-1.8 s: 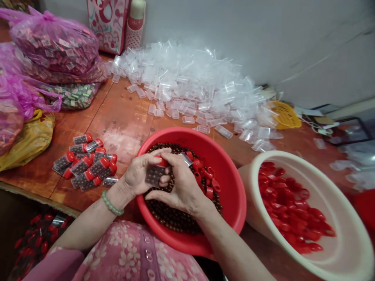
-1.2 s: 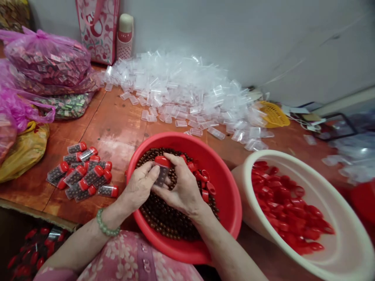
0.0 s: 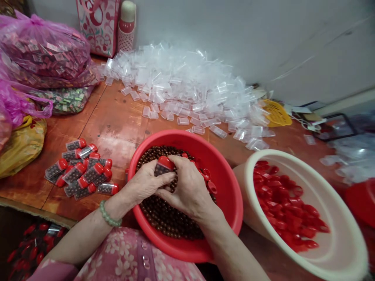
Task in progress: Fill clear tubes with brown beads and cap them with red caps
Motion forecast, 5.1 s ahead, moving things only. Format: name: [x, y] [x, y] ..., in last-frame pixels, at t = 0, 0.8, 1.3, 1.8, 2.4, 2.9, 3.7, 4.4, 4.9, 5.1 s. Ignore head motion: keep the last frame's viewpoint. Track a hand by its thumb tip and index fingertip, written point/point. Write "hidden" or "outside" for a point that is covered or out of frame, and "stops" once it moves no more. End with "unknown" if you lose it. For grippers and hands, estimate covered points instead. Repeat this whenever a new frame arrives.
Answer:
bead-filled clear tube with red cap: [163, 167] [160, 179] [157, 178] hidden hidden hidden hidden hidden hidden hidden
clear plastic tube: [179, 160] [179, 160] [179, 160] [180, 160] [175, 162] [171, 154] [169, 194] [179, 192] [169, 174] [176, 178]
left hand: [182, 175]/[175, 171] [159, 154]/[174, 175] [155, 162]/[162, 170] [102, 151]/[103, 148] [97, 156]/[90, 145] [110, 160]/[109, 149] [160, 201]/[159, 191] [171, 195]/[175, 193] [173, 183]/[173, 177] [180, 188]/[179, 180]
right hand: [156, 183]/[164, 159] [152, 186]/[163, 163] [150, 184]/[153, 164] [181, 164]/[182, 160] [180, 163]/[175, 165] [165, 159]/[167, 153] [157, 189]/[161, 193] [169, 187]/[167, 189] [182, 156]/[179, 155] [187, 154]/[183, 150]

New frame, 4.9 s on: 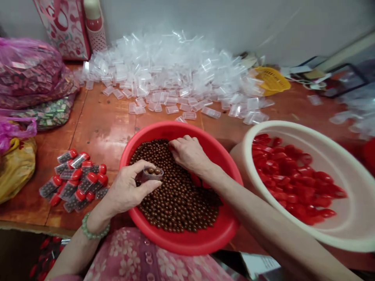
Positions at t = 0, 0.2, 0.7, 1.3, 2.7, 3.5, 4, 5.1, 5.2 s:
clear plastic tube: [150, 174] [154, 178] [150, 173] [151, 172] [147, 171] [146, 170] [145, 169] [148, 190] [150, 196]
red plastic cap: hidden [173, 145] [166, 163] [178, 166] [144, 160] [148, 157] [146, 155] [145, 177] [147, 183]
left hand: [159, 181]/[159, 175] [164, 186]/[163, 177] [163, 180]/[163, 174] [163, 177]/[163, 172] [152, 163]/[158, 169] [137, 145]/[159, 163] unknown
right hand: [173, 149]/[170, 148] [173, 147]/[169, 143] [170, 167]/[165, 163] [181, 172]/[175, 166] [148, 178]/[143, 165] [151, 155]/[144, 138] [140, 177]/[138, 148] [146, 192]/[137, 166] [143, 195]/[133, 174]

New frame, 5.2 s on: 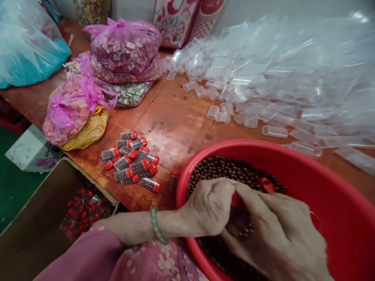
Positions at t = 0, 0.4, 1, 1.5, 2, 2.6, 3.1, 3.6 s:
left hand: [230, 187]/[252, 200] [148, 147]/[148, 142] [215, 148]/[214, 142] [218, 183]/[217, 158] [237, 258]/[215, 179] [240, 258]/[217, 197] [226, 254]/[222, 206] [221, 245]/[219, 203]
right hand: [217, 207]/[242, 181] [275, 182]/[267, 168] [221, 153]/[220, 155] [214, 208]/[211, 201] [183, 188]/[179, 181] [212, 216]/[201, 203] [254, 203]/[237, 192] [207, 177]/[205, 172]

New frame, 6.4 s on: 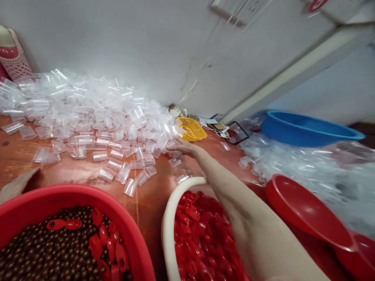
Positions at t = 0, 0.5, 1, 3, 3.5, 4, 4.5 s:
bunch of empty clear tubes: hidden hidden [136, 173] [27, 264] stops
bunch of empty clear tubes: hidden hidden hidden [106, 172] [105, 171] [98, 164] [92, 137]

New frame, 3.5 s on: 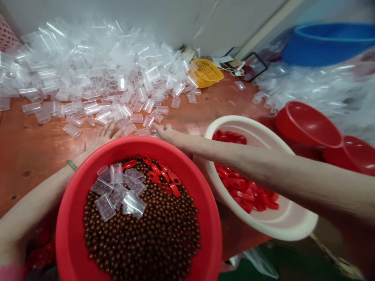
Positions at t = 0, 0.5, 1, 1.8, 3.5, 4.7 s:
bunch of empty clear tubes: [136, 130] [127, 126] [132, 91] [133, 180] [133, 180] hidden
bunch of empty clear tubes: hidden hidden hidden [117, 129] [131, 98] [134, 194]
left hand: [120, 144]/[124, 128] [132, 132]/[128, 112] [136, 112]/[135, 82] [106, 152]/[95, 117] [129, 120]/[126, 111] [134, 270]/[131, 249]

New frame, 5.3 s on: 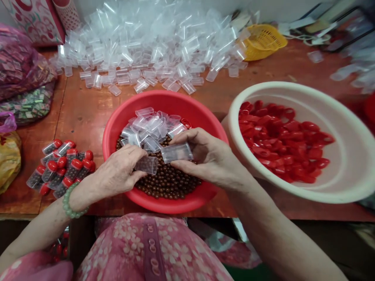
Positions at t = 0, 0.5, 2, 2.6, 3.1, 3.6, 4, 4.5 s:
clear plastic tube: [147, 165] hidden [155, 162] [148, 152] [149, 156] [143, 149] [139, 149] [140, 145]
clear plastic tube: [177, 153] [177, 161] [172, 164] [170, 169] [166, 171] stops
red plastic cap: hidden hidden hidden hidden hidden [189, 142] [186, 136] [183, 129]
left hand: [145, 172]/[146, 163] [137, 168]/[138, 168] [156, 171]/[161, 161] [157, 165]/[161, 153] [155, 162]/[164, 157] [146, 162]/[155, 145] [135, 165]/[154, 143] [153, 152]/[156, 145]
right hand: [173, 160]/[175, 145] [181, 166]/[175, 164] [170, 172]/[164, 164] [178, 176]/[168, 166] [158, 154]/[153, 153] [175, 146]/[171, 140] [178, 144]/[177, 143] [184, 136]/[179, 128]

